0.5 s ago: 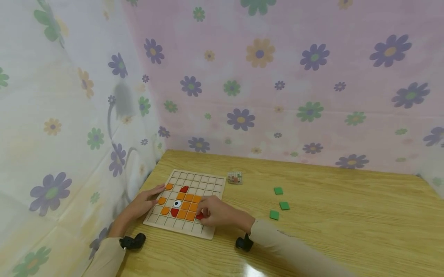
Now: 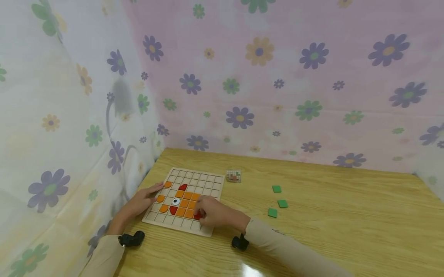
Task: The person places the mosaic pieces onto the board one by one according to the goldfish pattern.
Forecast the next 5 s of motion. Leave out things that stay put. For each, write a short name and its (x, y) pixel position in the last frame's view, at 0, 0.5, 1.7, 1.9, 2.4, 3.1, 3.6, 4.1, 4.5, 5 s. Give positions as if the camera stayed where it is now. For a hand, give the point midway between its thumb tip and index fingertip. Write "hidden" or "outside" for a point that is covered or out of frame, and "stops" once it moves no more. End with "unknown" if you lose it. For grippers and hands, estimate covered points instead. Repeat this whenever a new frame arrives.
right hand: (201, 219) (200, 219) (200, 220) (200, 220) (201, 219) (201, 219) (201, 217) (203, 214) (211, 211) (246, 198)

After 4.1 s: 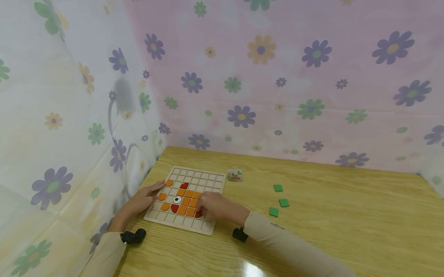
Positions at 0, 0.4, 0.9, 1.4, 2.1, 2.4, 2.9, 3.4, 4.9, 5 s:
green square mosaic tile: (278, 188) (278, 188) (278, 188) (278, 188) (278, 188) (277, 190) (274, 190) (265, 191) (211, 184) (211, 184)
right hand: (204, 213) (212, 210) (247, 197) (275, 191) (286, 190) (283, 192) (278, 192) (269, 193) (215, 186) (213, 186)

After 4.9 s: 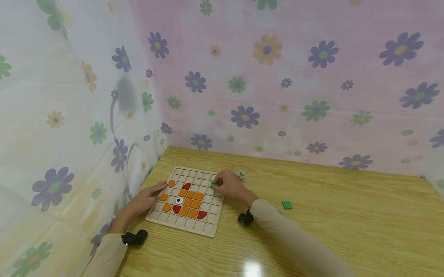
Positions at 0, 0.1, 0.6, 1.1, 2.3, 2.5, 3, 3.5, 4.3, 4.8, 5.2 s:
green square mosaic tile: (287, 205) (287, 205) (287, 205) (287, 205) (287, 205) (287, 205) (286, 205) (283, 206) (259, 201) (241, 196) (231, 194)
right hand: (217, 187) (216, 187) (214, 186) (218, 189) (273, 205) (282, 206) (288, 209) (285, 208) (261, 203) (243, 199) (233, 195)

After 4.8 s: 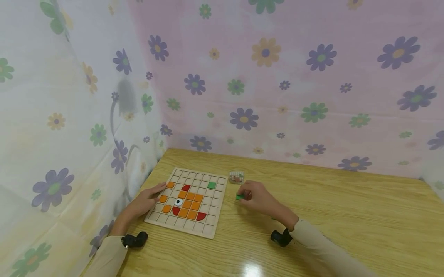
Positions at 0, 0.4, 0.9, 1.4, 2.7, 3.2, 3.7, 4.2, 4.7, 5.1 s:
green square mosaic tile: (240, 197) (230, 195) (221, 192) (214, 192) (210, 192) stops
right hand: (242, 200) (232, 197) (223, 194) (216, 195) (221, 201) (244, 212) (265, 217) (281, 224) (278, 222) (278, 223)

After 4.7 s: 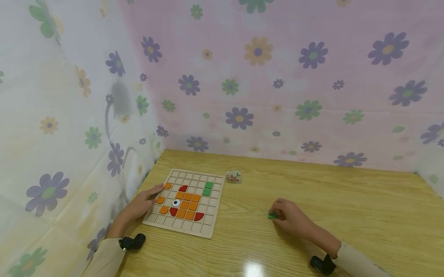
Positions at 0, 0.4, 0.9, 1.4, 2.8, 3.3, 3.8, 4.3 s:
green square mosaic tile: (273, 216) (272, 217) (263, 215) (250, 212) (215, 192) stops
right hand: (275, 220) (274, 220) (266, 218) (254, 215) (218, 195) stops

